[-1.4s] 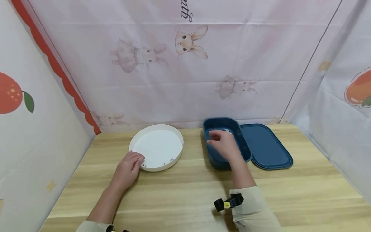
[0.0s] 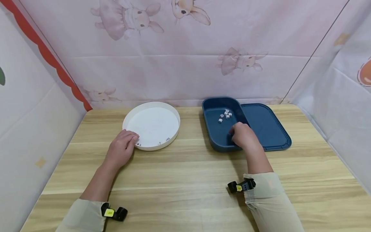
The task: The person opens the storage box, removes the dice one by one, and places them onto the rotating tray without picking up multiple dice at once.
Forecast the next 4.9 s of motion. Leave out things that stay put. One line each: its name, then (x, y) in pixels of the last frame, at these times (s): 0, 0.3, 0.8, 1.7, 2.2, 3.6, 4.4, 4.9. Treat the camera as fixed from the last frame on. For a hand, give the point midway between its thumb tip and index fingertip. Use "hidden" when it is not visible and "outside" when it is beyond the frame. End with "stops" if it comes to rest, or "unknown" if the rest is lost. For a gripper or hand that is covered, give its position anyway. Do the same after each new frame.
small white die: hidden hidden (226, 137) (225, 137) (226, 137) (221, 129) (219, 127) (215, 123)
right hand: (229, 135) (227, 134) (223, 135) (222, 137) (222, 137) (217, 129) (214, 127) (210, 123)

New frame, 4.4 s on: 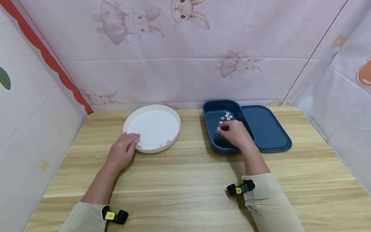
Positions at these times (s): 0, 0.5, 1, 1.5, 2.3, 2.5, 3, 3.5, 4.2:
small white die: (219, 129) (215, 124) (184, 126) (161, 135) (146, 144) stops
right hand: (214, 129) (210, 124) (180, 127) (157, 137) (155, 140) (158, 137) (197, 116) (225, 122) (221, 132)

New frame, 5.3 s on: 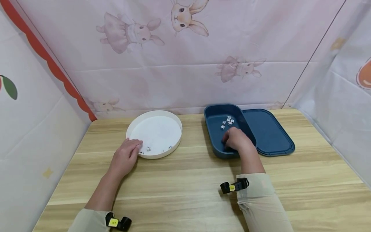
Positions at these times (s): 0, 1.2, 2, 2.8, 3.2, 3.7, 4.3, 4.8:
small white die: hidden (223, 138) (219, 127) (210, 122) (199, 126) (171, 135) (158, 146) (157, 150)
right hand: (221, 144) (218, 139) (214, 127) (205, 124) (194, 127) (167, 136) (154, 146) (154, 145)

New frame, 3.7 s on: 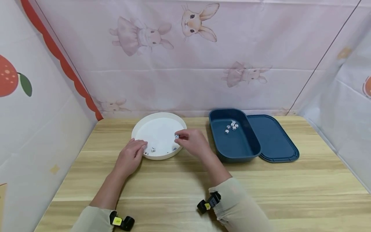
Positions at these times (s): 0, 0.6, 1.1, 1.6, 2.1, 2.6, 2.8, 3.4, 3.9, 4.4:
small white die: (177, 137) (163, 147) (162, 151) (159, 153) stops
right hand: (173, 138) (159, 147) (159, 146) (162, 145) (185, 133) (220, 125) (224, 128) (223, 133) stops

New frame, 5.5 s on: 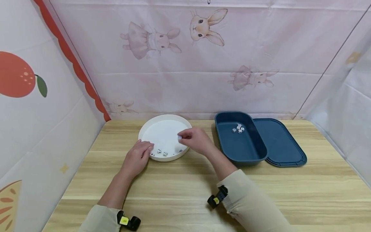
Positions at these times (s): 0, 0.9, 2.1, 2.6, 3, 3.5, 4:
small white die: (180, 137) (169, 149) (172, 153) stops
right hand: (176, 138) (165, 150) (180, 141) (215, 127) (234, 124) (234, 130) (234, 132)

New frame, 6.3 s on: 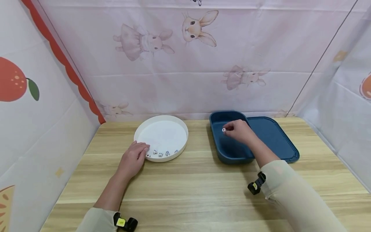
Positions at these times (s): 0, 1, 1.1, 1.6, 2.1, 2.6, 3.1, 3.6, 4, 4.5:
small white die: (224, 130) (178, 140) (176, 141) (173, 146) (173, 151) stops
right hand: (220, 130) (174, 141) (173, 142) (170, 147) (170, 148) (178, 141) (195, 129) (223, 124) (230, 125) (227, 125)

